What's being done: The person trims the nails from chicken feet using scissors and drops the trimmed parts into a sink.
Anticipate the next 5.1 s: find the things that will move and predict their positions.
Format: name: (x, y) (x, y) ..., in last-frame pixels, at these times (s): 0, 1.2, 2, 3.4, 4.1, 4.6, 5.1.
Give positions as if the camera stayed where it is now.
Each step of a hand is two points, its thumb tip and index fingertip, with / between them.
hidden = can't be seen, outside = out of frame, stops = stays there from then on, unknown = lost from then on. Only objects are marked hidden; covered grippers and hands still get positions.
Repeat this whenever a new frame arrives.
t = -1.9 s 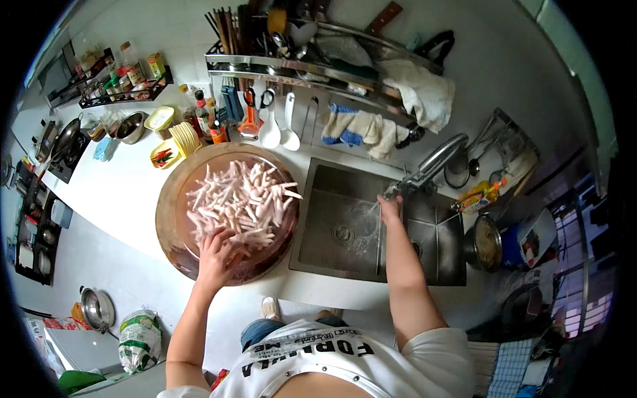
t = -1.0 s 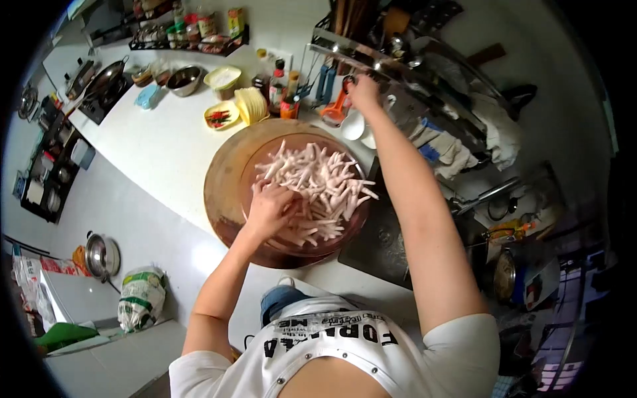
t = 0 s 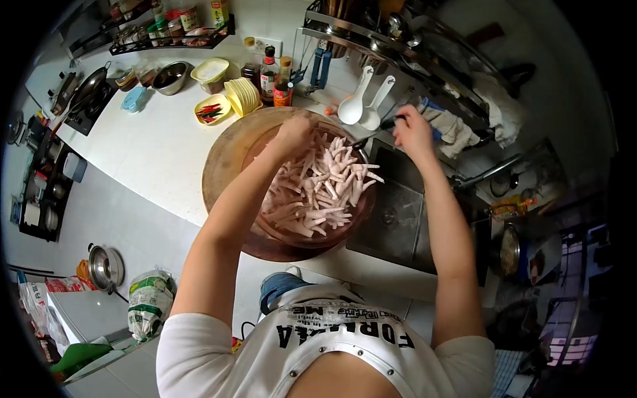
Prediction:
black-handled scissors: (382, 127) (412, 164) (356, 122) (342, 176) (361, 178) (352, 191) (338, 191)
orange plastic strainer scoop: (329, 109) (320, 106) (332, 96) stops
left hand: (316, 135)/(316, 128) (324, 86)/(320, 83) (353, 62)/(345, 54) (366, 198)/(357, 187) (263, 149)/(261, 147) (295, 161)/(301, 151) (300, 163)/(302, 160)
right hand: (395, 121)/(395, 119) (429, 155)/(425, 153) (358, 93)/(351, 98) (360, 198)/(359, 187) (343, 180)/(342, 196) (337, 195)/(338, 208) (329, 204)/(344, 212)

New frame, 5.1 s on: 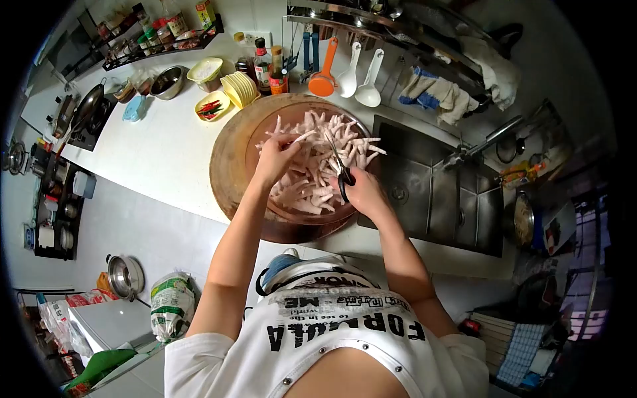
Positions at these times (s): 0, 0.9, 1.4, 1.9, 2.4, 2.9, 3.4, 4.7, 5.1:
black-handled scissors: (340, 166) (327, 159) (325, 156) (332, 166) (335, 165) (327, 165) (329, 163) (321, 171) (318, 169)
raw chicken foot: (300, 139) (301, 156) (302, 155) (301, 158) (294, 152) (299, 154) (304, 160) (291, 161) (288, 156)
left hand: (300, 142)/(301, 139) (310, 158)/(309, 153) (305, 157)/(304, 151) (306, 161)/(305, 154) (296, 153)/(303, 156) (310, 154)/(312, 147) (312, 162)/(316, 147) (295, 149)/(300, 149) (303, 152)/(303, 152)
right hand: (331, 177)/(348, 185) (320, 175)/(338, 174) (321, 171)/(339, 169) (327, 177)/(343, 181) (326, 179)/(342, 182) (318, 180)/(338, 181) (319, 178)/(338, 183) (314, 184)/(335, 190) (310, 183)/(330, 189)

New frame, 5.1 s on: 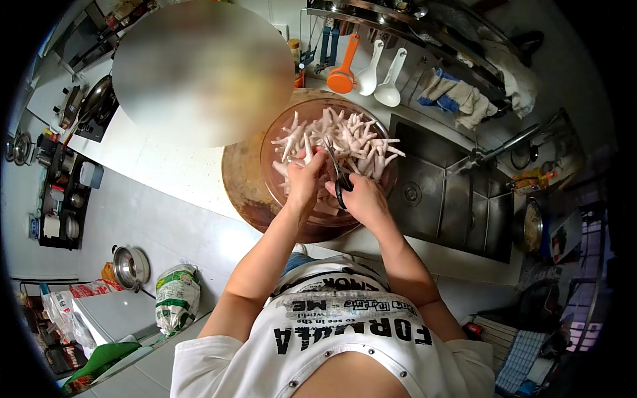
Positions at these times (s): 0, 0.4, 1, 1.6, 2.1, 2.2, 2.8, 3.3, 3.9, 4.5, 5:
black-handled scissors: (337, 170) (340, 167) (345, 169) (343, 166) (354, 164) (353, 165) (348, 166) (349, 180) (479, 188) (429, 182) (361, 151)
raw chicken foot: (308, 155) (315, 155) (304, 152) (309, 157) (321, 158) (325, 154) (328, 163) (319, 165) (432, 185) (421, 189) (412, 192)
raw chicken foot: hidden hidden hidden hidden hidden hidden hidden hidden hidden (370, 144) (337, 139)
left hand: (323, 152)/(323, 151) (328, 157)/(328, 155) (316, 144)/(322, 151) (315, 145)/(318, 146) (321, 147)/(332, 155) (328, 149)/(335, 149) (332, 157)/(333, 151) (326, 154)/(328, 157) (440, 198)/(429, 181) (390, 158)/(378, 154) (351, 145)/(345, 136)
right hand: (330, 184)/(349, 191) (331, 183)/(353, 187) (335, 181)/(348, 189) (336, 188)/(354, 192) (342, 179)/(357, 182) (343, 181)/(359, 185) (341, 184)/(361, 189) (341, 193)/(359, 197) (470, 189)/(464, 206) (419, 188)/(418, 200) (344, 165)/(352, 157)

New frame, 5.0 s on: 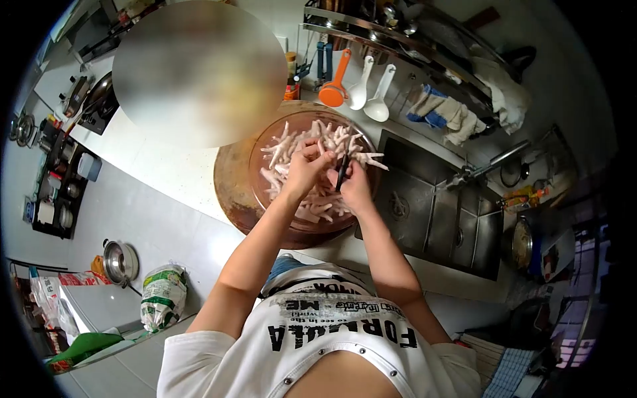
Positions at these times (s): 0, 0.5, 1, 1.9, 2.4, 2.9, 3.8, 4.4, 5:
black-handled scissors: (344, 162) (333, 164) (331, 176) (340, 181) (328, 179) (328, 179) (336, 180) (325, 180) (325, 188)
raw chicken foot: (320, 149) (299, 155) (301, 167) (298, 170) (298, 163) (303, 164) (304, 165) (304, 168) (306, 175)
left hand: (333, 155)/(328, 147) (309, 152)/(316, 159) (309, 169)/(313, 158) (306, 158)/(306, 154) (311, 164)/(313, 162) (314, 167)/(313, 165) (319, 170)/(319, 165) (311, 172)/(303, 173) (313, 179)/(305, 180)
right hand: (327, 175)/(336, 167) (321, 173)/(337, 176) (325, 191)/(344, 193) (329, 195)/(342, 202) (320, 194)/(341, 198) (321, 192)/(340, 195) (326, 190)/(340, 200) (318, 197)/(340, 196) (321, 201)/(340, 204)

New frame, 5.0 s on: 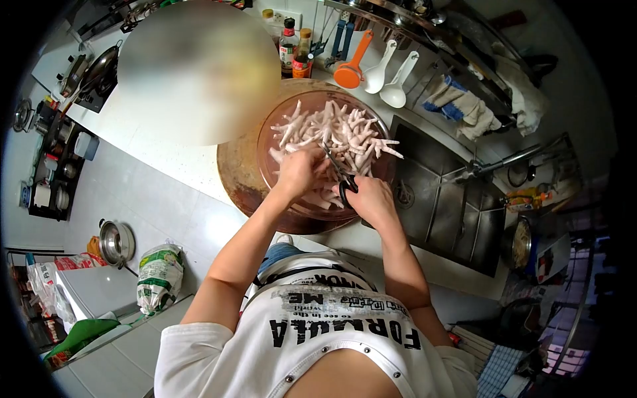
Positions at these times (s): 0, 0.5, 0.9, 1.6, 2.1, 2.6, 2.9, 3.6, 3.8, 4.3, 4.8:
black-handled scissors: (340, 173) (356, 155) (359, 151) (340, 171) (364, 175) (448, 198) (440, 189) (355, 155) (353, 153) (353, 159) (352, 168)
raw chicken foot: (322, 159) (334, 157) (320, 150) (320, 163) (319, 151) (428, 191) (425, 197) (418, 212) stops
raw chicken foot: hidden hidden hidden hidden hidden hidden (304, 112) (322, 125) (330, 138) (325, 144) (319, 146)
left hand: (327, 163)/(319, 163) (340, 170)/(336, 144) (328, 156)/(323, 143) (327, 169)/(327, 158) (332, 153)/(328, 142) (428, 196)/(428, 179) (313, 124)/(305, 113) (323, 125)/(317, 123) (332, 139)/(333, 134) (336, 141)/(340, 139) (332, 149)/(333, 150)
right hand: (336, 187)/(355, 192) (340, 162)/(344, 163) (344, 161)/(353, 164) (334, 192)/(355, 193) (355, 177)/(355, 190) (447, 200)/(433, 210) (431, 190)/(420, 202) (345, 163)/(347, 175) (339, 165)/(350, 174) (344, 171)/(361, 177) (346, 185)/(363, 191)

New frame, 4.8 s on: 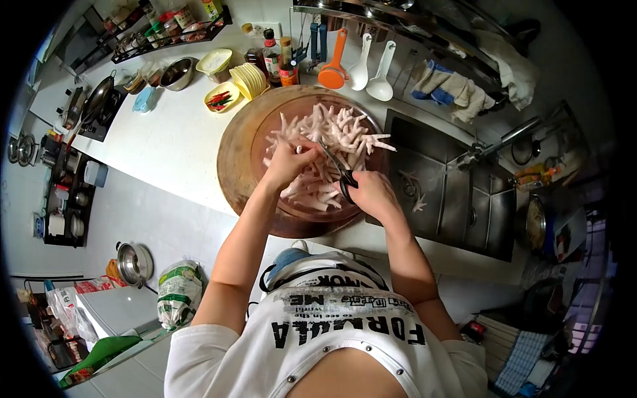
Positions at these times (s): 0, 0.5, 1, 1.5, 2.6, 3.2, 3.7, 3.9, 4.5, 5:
black-handled scissors: (340, 167) (350, 164) (342, 159) (344, 155) (347, 165) (335, 160) (337, 162) (335, 165) (351, 159) (326, 165)
left hand: (318, 151)/(320, 153) (296, 136)/(304, 135) (325, 149)/(327, 136) (326, 151)/(332, 142) (301, 138)/(309, 137) (318, 148)/(323, 142) (320, 155)/(323, 151) (321, 158)/(324, 153) (315, 160)/(312, 153) (314, 165)/(309, 164)
right hand: (335, 185)/(356, 189) (336, 170)/(348, 182) (333, 175)/(354, 179) (333, 173)/(354, 178) (334, 178)/(344, 186) (326, 177)/(348, 180) (328, 181)/(351, 183) (329, 183)/(352, 186) (337, 174)/(353, 181) (323, 186)/(345, 180)

